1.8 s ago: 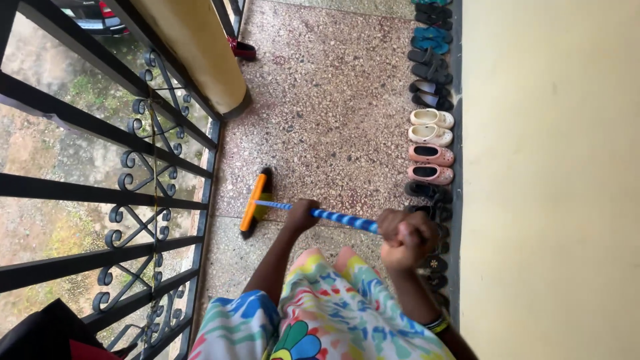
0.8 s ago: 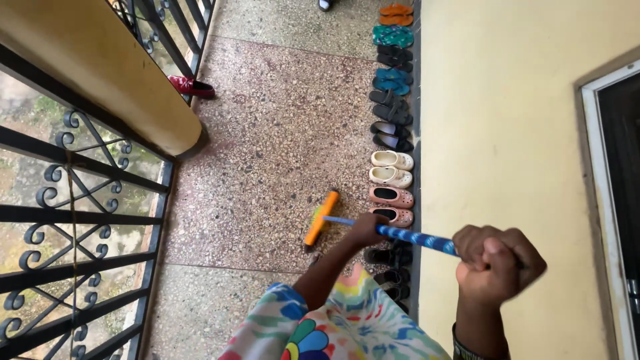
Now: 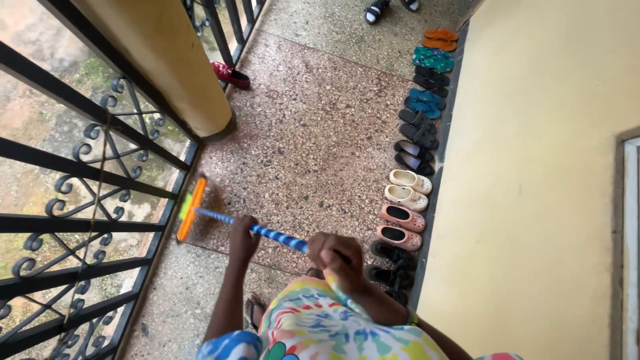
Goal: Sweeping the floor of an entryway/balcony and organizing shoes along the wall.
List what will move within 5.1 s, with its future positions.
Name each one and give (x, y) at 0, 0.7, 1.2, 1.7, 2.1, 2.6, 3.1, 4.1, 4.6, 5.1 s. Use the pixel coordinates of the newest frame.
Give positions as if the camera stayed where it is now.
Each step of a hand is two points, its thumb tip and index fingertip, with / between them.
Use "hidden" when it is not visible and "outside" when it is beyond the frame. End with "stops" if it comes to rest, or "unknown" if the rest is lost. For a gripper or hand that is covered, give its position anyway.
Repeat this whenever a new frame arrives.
broom with orange head and blue striped handle: (260, 230) outside outside outside outside outside outside (269, 318) (243, 251) (312, 211)
left hand: (263, 226)/(254, 226) (193, 347)/(191, 354) (163, 302)/(155, 312) (248, 324)/(234, 338) (293, 341)/(288, 352) (258, 336)/(255, 352) (236, 355)/outside (305, 297)/(301, 296) (259, 232)/(254, 237) (319, 208)/(312, 207)
right hand: (324, 252)/(325, 263) outside outside outside outside outside outside outside (269, 312)/(279, 308) (412, 243)/(413, 244)

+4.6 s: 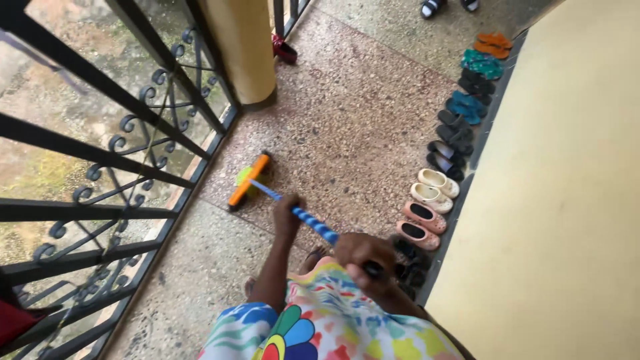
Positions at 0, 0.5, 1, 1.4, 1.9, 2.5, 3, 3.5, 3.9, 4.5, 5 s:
broom with orange head and blue striped handle: (302, 215) (375, 187) (395, 130) (307, 98) (360, 72) (358, 80) (327, 196) (263, 123) (288, 138) (271, 131) (277, 119)
left hand: (305, 203)/(300, 207) (368, 189)/(361, 187) (389, 152)/(388, 152) (305, 114)/(298, 120) (356, 99)/(349, 106) (352, 125)/(343, 122) (331, 210)/(315, 208) (266, 126)/(264, 119) (303, 145)/(298, 144) (270, 136)/(271, 142) (283, 136)/(289, 145)
right hand: (349, 267)/(356, 265) (502, 224)/(499, 226) (479, 100)/(478, 112) (363, 84)/(370, 94) (427, 17)/(433, 27) outside (319, 126)/(325, 124) (311, 124)/(312, 112) (332, 49)/(341, 40) (335, 86)/(331, 75) outside

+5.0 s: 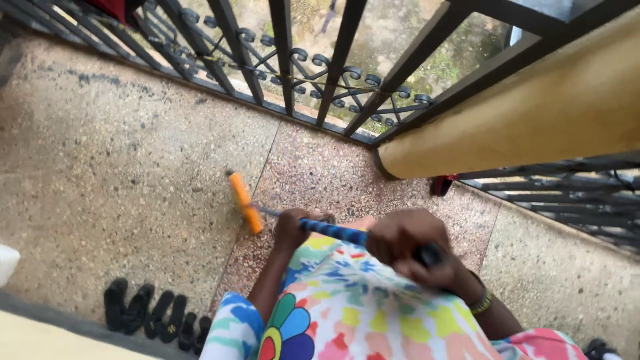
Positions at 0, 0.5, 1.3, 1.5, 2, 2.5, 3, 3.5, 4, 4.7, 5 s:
broom with orange head and blue striped handle: (310, 224) (240, 231) (157, 230) (146, 230) (227, 184) (298, 222) (381, 266) (382, 235) (319, 259) (155, 275) (168, 249)
left hand: (318, 216)/(311, 222) (247, 218)/(244, 219) (203, 218)/(200, 230) (189, 220)/(186, 226) (273, 180)/(262, 182) (320, 208)/(312, 216) (384, 242)/(371, 248) (384, 219)/(376, 217) (338, 247)/(330, 245) (208, 254)/(205, 249) (210, 227)/(207, 231)
right hand: (399, 269)/(411, 263) (270, 231)/(280, 232) (147, 256)/(184, 248) (138, 250)/(170, 238) (172, 287)/(196, 275) (295, 318)/(317, 302) outside (399, 354)/(427, 354) outside/(445, 331) (107, 218)/(150, 218) (118, 191)/(147, 193)

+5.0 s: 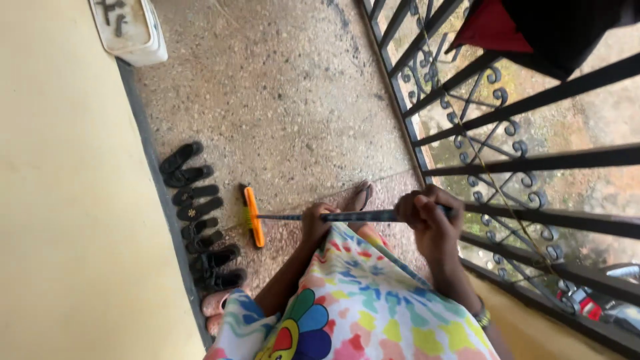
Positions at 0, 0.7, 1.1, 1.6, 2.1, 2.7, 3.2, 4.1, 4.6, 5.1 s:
broom with orange head and blue striped handle: (332, 217) (435, 118) (328, 134) (370, 46) (229, 60) (312, 6) outside outside outside outside
left hand: (339, 213)/(333, 213) (433, 132)/(415, 141) (323, 143)/(316, 149) (387, 77)/(380, 79) (231, 75)/(227, 74) (342, 47)/(335, 50) (255, 25)/(252, 30) outside outside outside
right hand: (422, 199)/(430, 217) (609, 93)/(602, 108) (420, 97)/(432, 106) (396, 31)/(419, 28) (300, 30)/(294, 40) outside outside outside outside outside

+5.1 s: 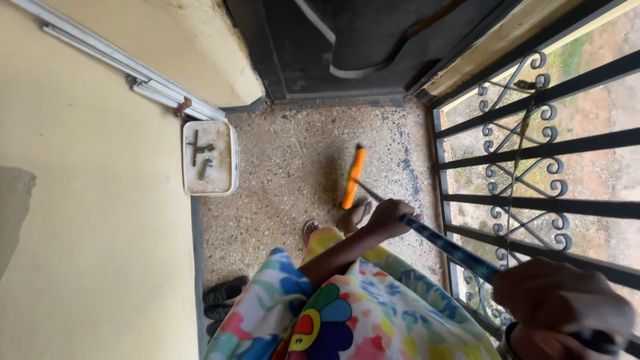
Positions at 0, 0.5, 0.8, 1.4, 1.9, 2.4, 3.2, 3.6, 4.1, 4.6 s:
broom with orange head and blue striped handle: (412, 223) (355, 136) (419, 113) (431, 117) (433, 123) (464, 135) (457, 166) (479, 186) (459, 269) (483, 240)
left hand: (421, 218)/(405, 222) (338, 138)/(336, 144) (405, 128)/(400, 132) (413, 136)/(406, 137) (410, 144)/(406, 145) (436, 155)/(432, 155) (408, 200)/(402, 188) (445, 208)/(441, 200) (401, 269)/(417, 281) (431, 232)/(435, 237)
right hand: (554, 330)/(563, 322) (476, 109)/(468, 127) (600, 72)/(584, 95) (585, 99)/(580, 124) (606, 140)/(586, 164) (578, 180)/(558, 191) outside/(586, 236) (493, 197)/(507, 225) (559, 357)/outside (549, 287)/(505, 287)

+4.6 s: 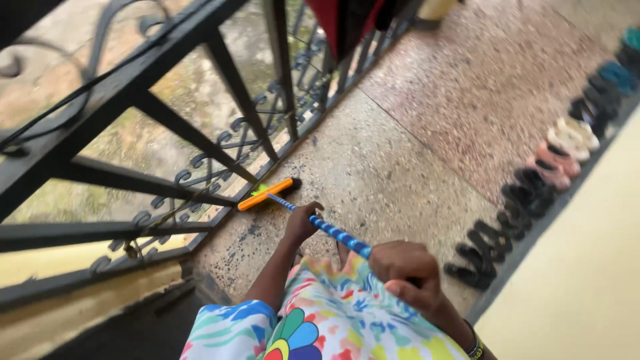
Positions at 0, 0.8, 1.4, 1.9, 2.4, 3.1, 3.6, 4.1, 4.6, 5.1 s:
broom with orange head and blue striped handle: (320, 223) (482, 296) (409, 222) (587, 255) (515, 193) outside (550, 128) (606, 88) outside (587, 32)
left hand: (321, 218)/(322, 211) (473, 307)/(461, 298) (377, 222)/(376, 221) (539, 273)/(521, 266) (464, 209)/(461, 206) (577, 220)/(576, 217) (496, 149)/(493, 148) (558, 122)/(542, 124) (577, 128)/(583, 132) (528, 83)/(523, 83)
right hand: (392, 288)/(402, 288) (502, 335)/(516, 348) (510, 289)/(496, 290) outside outside outside outside outside outside outside

